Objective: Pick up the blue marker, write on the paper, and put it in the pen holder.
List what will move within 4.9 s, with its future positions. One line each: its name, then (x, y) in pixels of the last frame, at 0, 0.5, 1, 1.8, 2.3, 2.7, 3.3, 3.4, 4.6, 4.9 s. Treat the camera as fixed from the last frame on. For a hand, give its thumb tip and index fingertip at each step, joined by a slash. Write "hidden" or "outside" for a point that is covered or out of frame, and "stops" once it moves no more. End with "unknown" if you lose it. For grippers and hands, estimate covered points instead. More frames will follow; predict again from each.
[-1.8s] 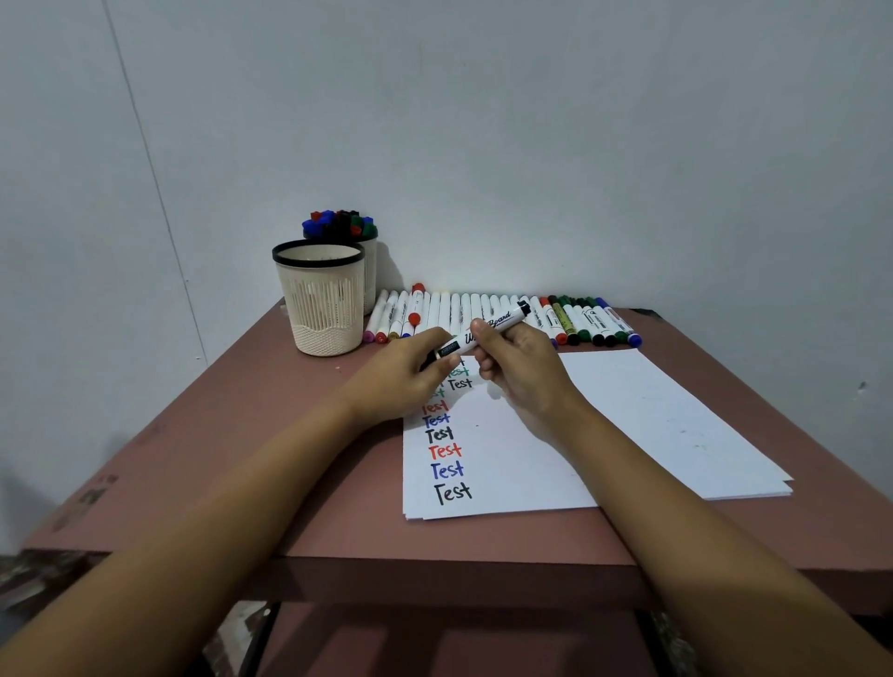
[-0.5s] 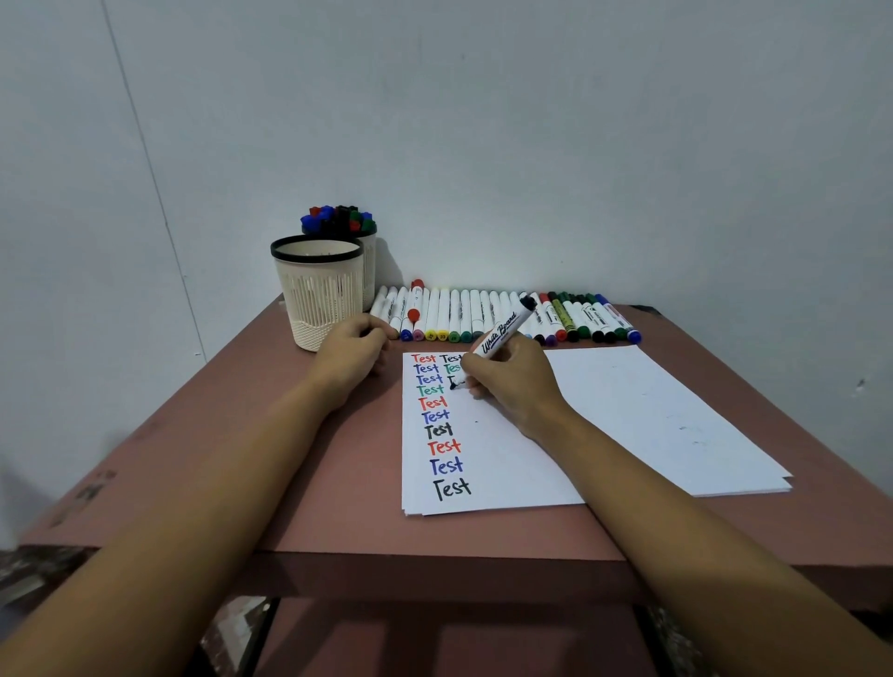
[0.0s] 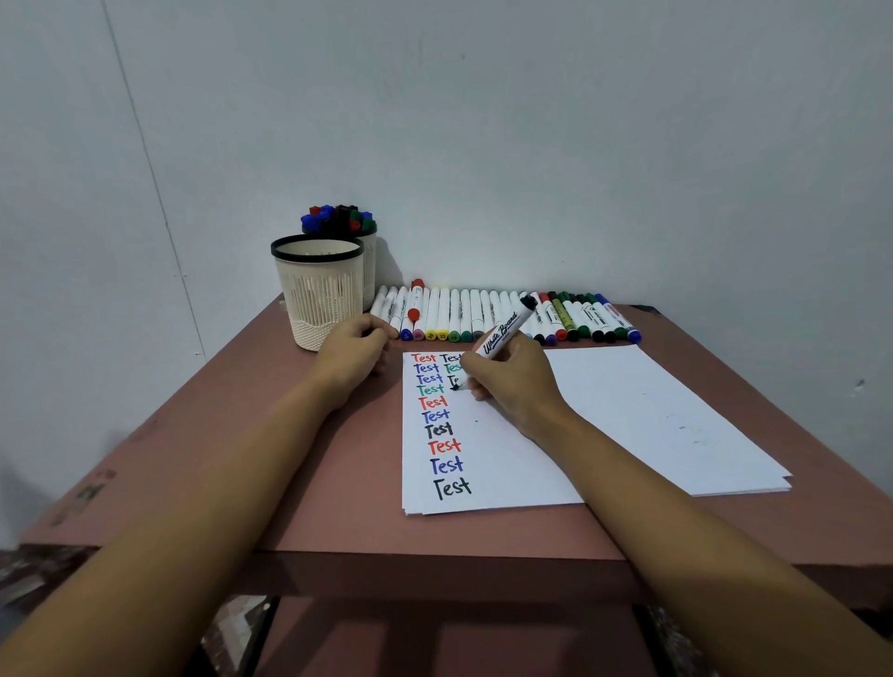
black whiteboard marker: (498, 339) (503, 335) (509, 334) (512, 333) (512, 334) (534, 323) (517, 319) (515, 320) (497, 315) (454, 310)
black marker cap: hidden hidden hidden hidden hidden hidden (424, 345) (431, 345) (447, 326) (407, 301)
left hand: (378, 332)/(397, 334) (377, 332)/(398, 335) (377, 333)/(398, 335) (377, 332)/(398, 335) (377, 335)/(397, 337) (386, 330)/(412, 334) (441, 350)/(455, 309) (445, 350)/(460, 308) (450, 325)/(453, 334) (414, 287)/(412, 290)
right hand: (464, 361)/(471, 361) (466, 360)/(477, 362) (471, 353)/(487, 357) (476, 351)/(490, 357) (476, 351)/(493, 360) (497, 334)/(502, 337) (486, 319)/(481, 327) (480, 321)/(476, 330) (472, 314)/(468, 322) (539, 299)/(517, 313)

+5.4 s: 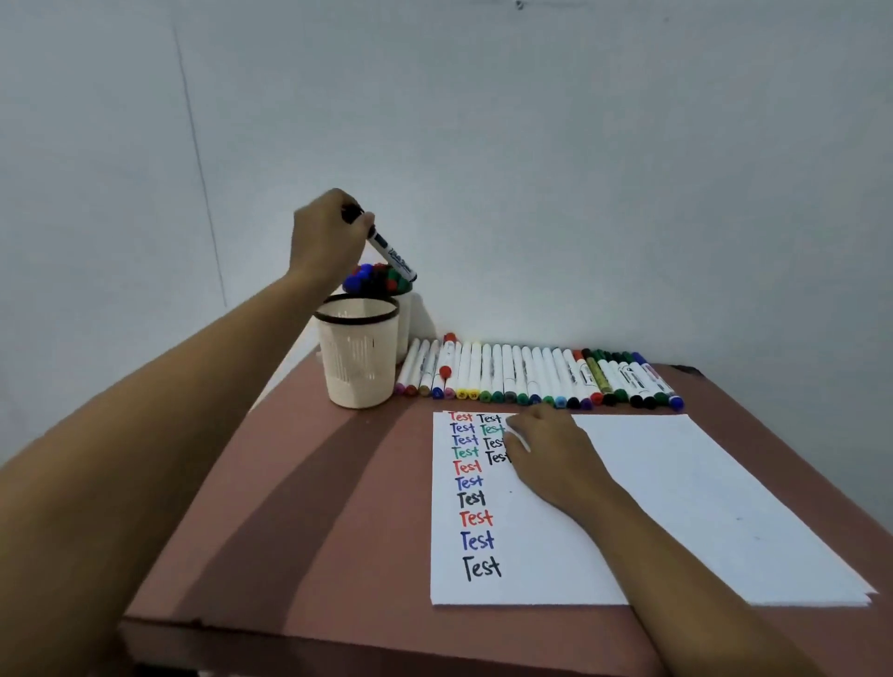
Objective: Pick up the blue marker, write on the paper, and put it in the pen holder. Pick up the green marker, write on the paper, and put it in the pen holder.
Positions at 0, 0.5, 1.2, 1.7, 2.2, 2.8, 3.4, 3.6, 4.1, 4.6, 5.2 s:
black whiteboard marker: (385, 250) (369, 264) hidden hidden hidden hidden hidden hidden hidden hidden hidden
black marker cap: (353, 215) (369, 246) hidden hidden hidden hidden hidden hidden hidden hidden hidden
red marker with white barrel: (446, 356) (446, 356) (446, 356) (446, 356) (446, 356) (462, 349) (515, 404) (509, 410) (507, 406) (516, 402) (564, 400)
red marker cap: (449, 338) (449, 338) (449, 338) (449, 338) (449, 338) (448, 337) (466, 408) (465, 413) hidden hidden (426, 402)
left hand: (363, 205)/(356, 205) (370, 243)/(366, 237) (408, 239)/(415, 247) (433, 415)/(437, 407) (427, 415)/(446, 397) (429, 413)/(448, 399) (479, 424)/(474, 376) (481, 427)/(486, 389) (487, 422)/(484, 408) (493, 421)/(495, 400) (455, 394)/(452, 375)
right hand: (507, 425)/(505, 411) (506, 424)/(504, 408) (507, 424)/(505, 410) (528, 475)/(528, 463) (449, 350)/(463, 363) (470, 345)/(475, 350) (554, 398)/(547, 407) (537, 400)/(531, 411) (519, 394)/(510, 402) (530, 388)/(517, 398) (559, 379)/(555, 385)

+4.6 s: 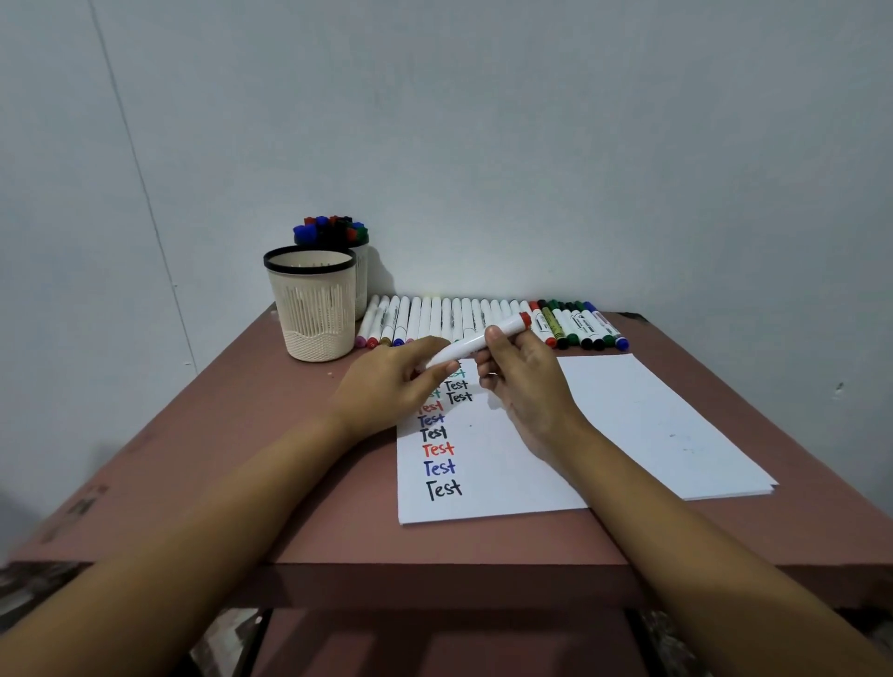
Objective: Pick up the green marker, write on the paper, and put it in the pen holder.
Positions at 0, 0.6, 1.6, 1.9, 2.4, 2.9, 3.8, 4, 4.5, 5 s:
red marker with white barrel: (474, 342) (519, 338) (499, 350) (495, 353) (503, 349) (507, 346) (511, 346) (510, 349) (528, 339) (514, 329)
red marker cap: hidden (388, 352) (358, 346) (359, 347) (359, 347) (360, 347) (359, 348) (360, 349) (375, 342) (429, 356)
left hand: (453, 359)/(455, 343) (416, 340)/(412, 323) (372, 343)/(383, 346) (374, 343)/(383, 347) (376, 343)/(385, 346) (377, 343)/(386, 347) (377, 343)/(385, 346) (376, 343)/(385, 346) (386, 339)/(403, 325) (435, 361)/(443, 316)
right hand: (487, 328)/(476, 338) (514, 319)/(511, 325) (462, 375)/(485, 329) (455, 378)/(474, 338) (463, 375)/(488, 329) (465, 371)/(497, 318) (474, 364)/(496, 321) (472, 367)/(495, 328) (504, 338)/(514, 332) (494, 324)/(502, 316)

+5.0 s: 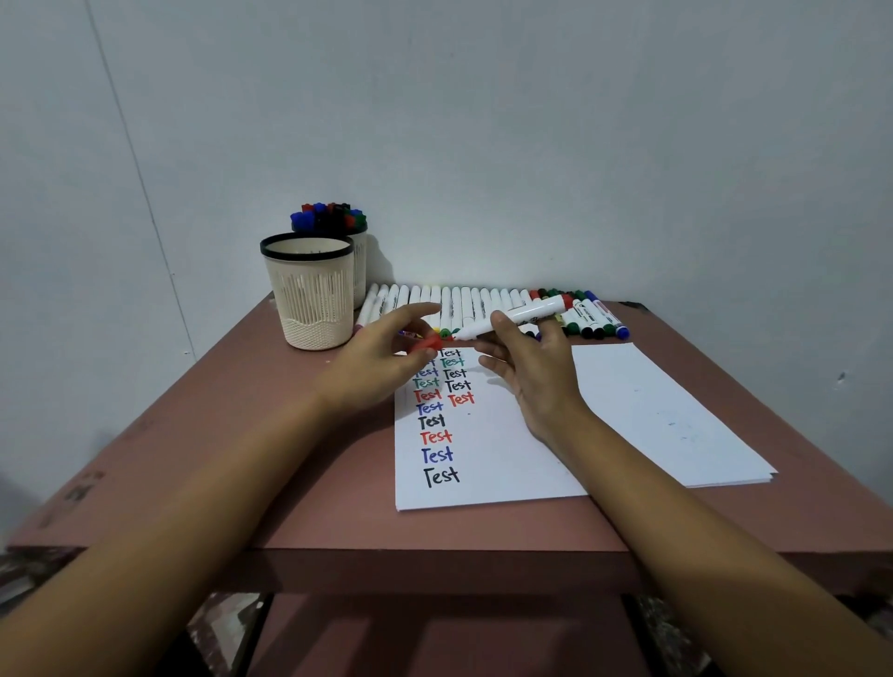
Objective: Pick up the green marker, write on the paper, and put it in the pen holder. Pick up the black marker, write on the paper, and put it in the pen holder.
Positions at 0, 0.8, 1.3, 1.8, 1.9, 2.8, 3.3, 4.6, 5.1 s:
red marker with white barrel: (513, 317) (490, 323) (488, 322) (488, 309) (485, 309) (331, 164) (327, 194) hidden hidden
red marker cap: (427, 343) (434, 337) (439, 342) (434, 314) (435, 310) (311, 114) (324, 170) hidden hidden
left hand: (433, 349)/(441, 304) (444, 335)/(455, 341) (442, 330)/(449, 357) (433, 313)/(439, 314) (430, 309)/(437, 311) (314, 117)/(313, 104) (318, 170)/(331, 170) (371, 170)/(382, 179) (414, 346)/(417, 340)
right hand: (493, 311)/(501, 304) (478, 319)/(470, 326) (473, 319)/(465, 323) (481, 303)/(470, 311) (482, 301)/(476, 307) (467, 367)/(469, 353) (467, 365)/(467, 348) (469, 367)/(467, 351) (481, 356)/(477, 372)

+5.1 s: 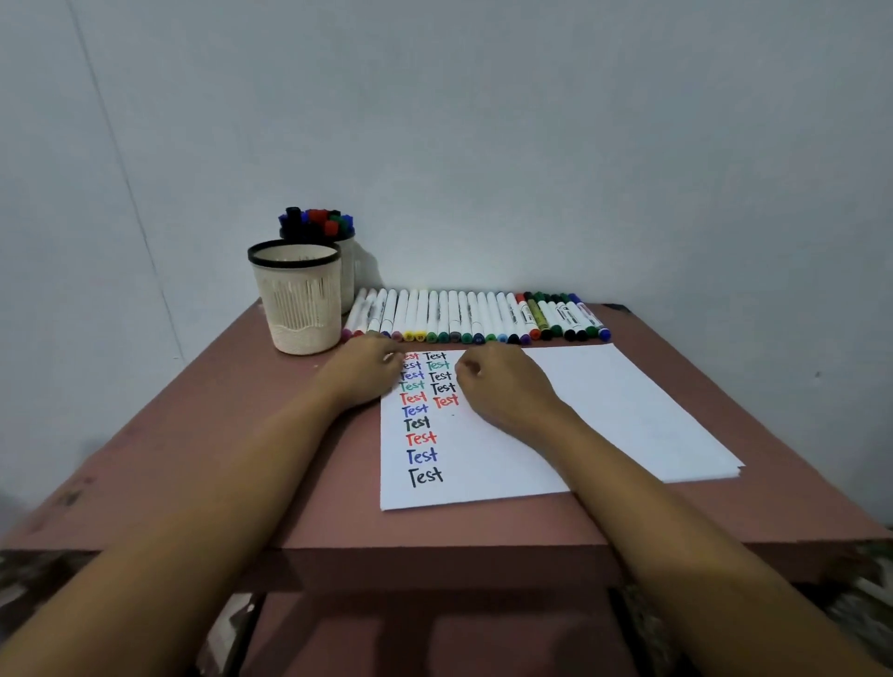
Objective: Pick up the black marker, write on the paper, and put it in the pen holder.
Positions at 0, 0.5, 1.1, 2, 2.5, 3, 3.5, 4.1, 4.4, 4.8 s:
blue marker with printed barrel: (589, 315) (589, 315) (602, 310) (466, 337) (481, 331) (528, 323) (486, 344) stops
blue marker cap: (604, 334) hidden hidden (418, 348) (430, 352) (385, 332) (361, 328) (366, 331) stops
left hand: (400, 349)/(403, 344) (401, 346)/(401, 340) (400, 347)/(404, 340) (431, 348)/(424, 350) (452, 347)/(436, 351) (413, 319)/(414, 317) (370, 332)/(376, 322) stops
right hand: (464, 359)/(461, 375) (595, 323)/(591, 321) (616, 324)/(616, 320) (489, 312)/(485, 334) (468, 319)/(462, 341) (507, 309)/(500, 318) (447, 374)/(462, 375) stops

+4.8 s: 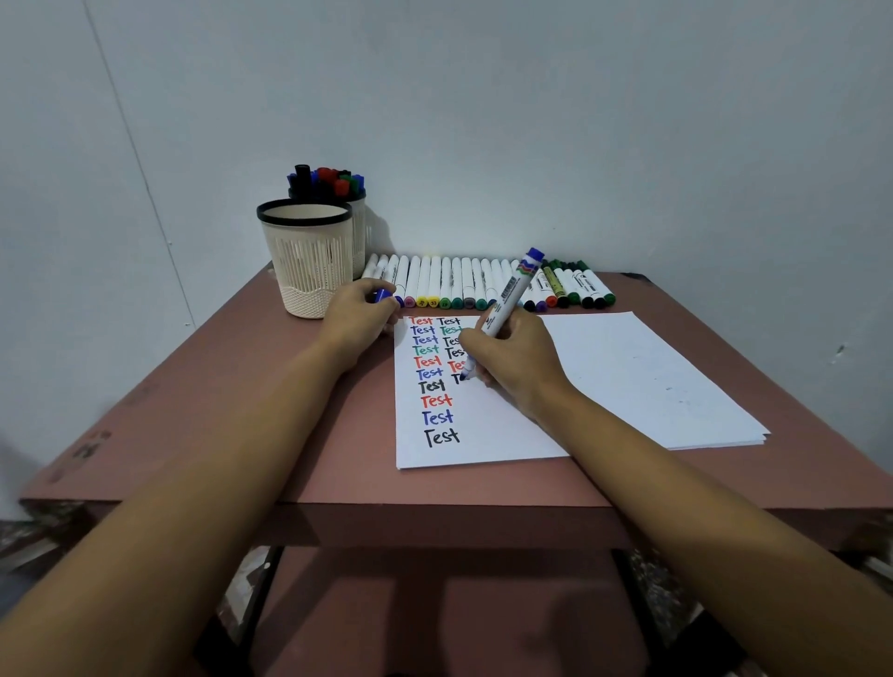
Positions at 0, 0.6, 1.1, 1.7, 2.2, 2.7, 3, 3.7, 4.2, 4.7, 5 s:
blue marker with printed barrel: (507, 304) (512, 300) (510, 303) (519, 300) (547, 287) (551, 284) (540, 286) (522, 292) (514, 290) (406, 210) (307, 126)
blue marker cap: (381, 295) (381, 296) (381, 295) (382, 295) (392, 276) (445, 303) (454, 314) (465, 312) (456, 295) (369, 163) (274, 62)
left hand: (390, 297)/(393, 285) (391, 299)/(394, 285) (391, 299)/(394, 287) (394, 298)/(395, 284) (399, 273)/(406, 260) (448, 307)/(457, 268) (460, 315)/(468, 277) (478, 310)/(468, 330) (464, 298)/(463, 297) (389, 174)/(384, 169) (291, 79)/(284, 73)
right hand: (465, 338)/(481, 338) (470, 332)/(488, 335) (468, 337)/(487, 340) (477, 329)/(492, 337) (501, 303)/(509, 306) (508, 282)/(503, 289) (499, 285)/(495, 292) (488, 287)/(482, 302) (487, 280)/(482, 287) (482, 307)/(471, 303) (468, 339)/(460, 336)

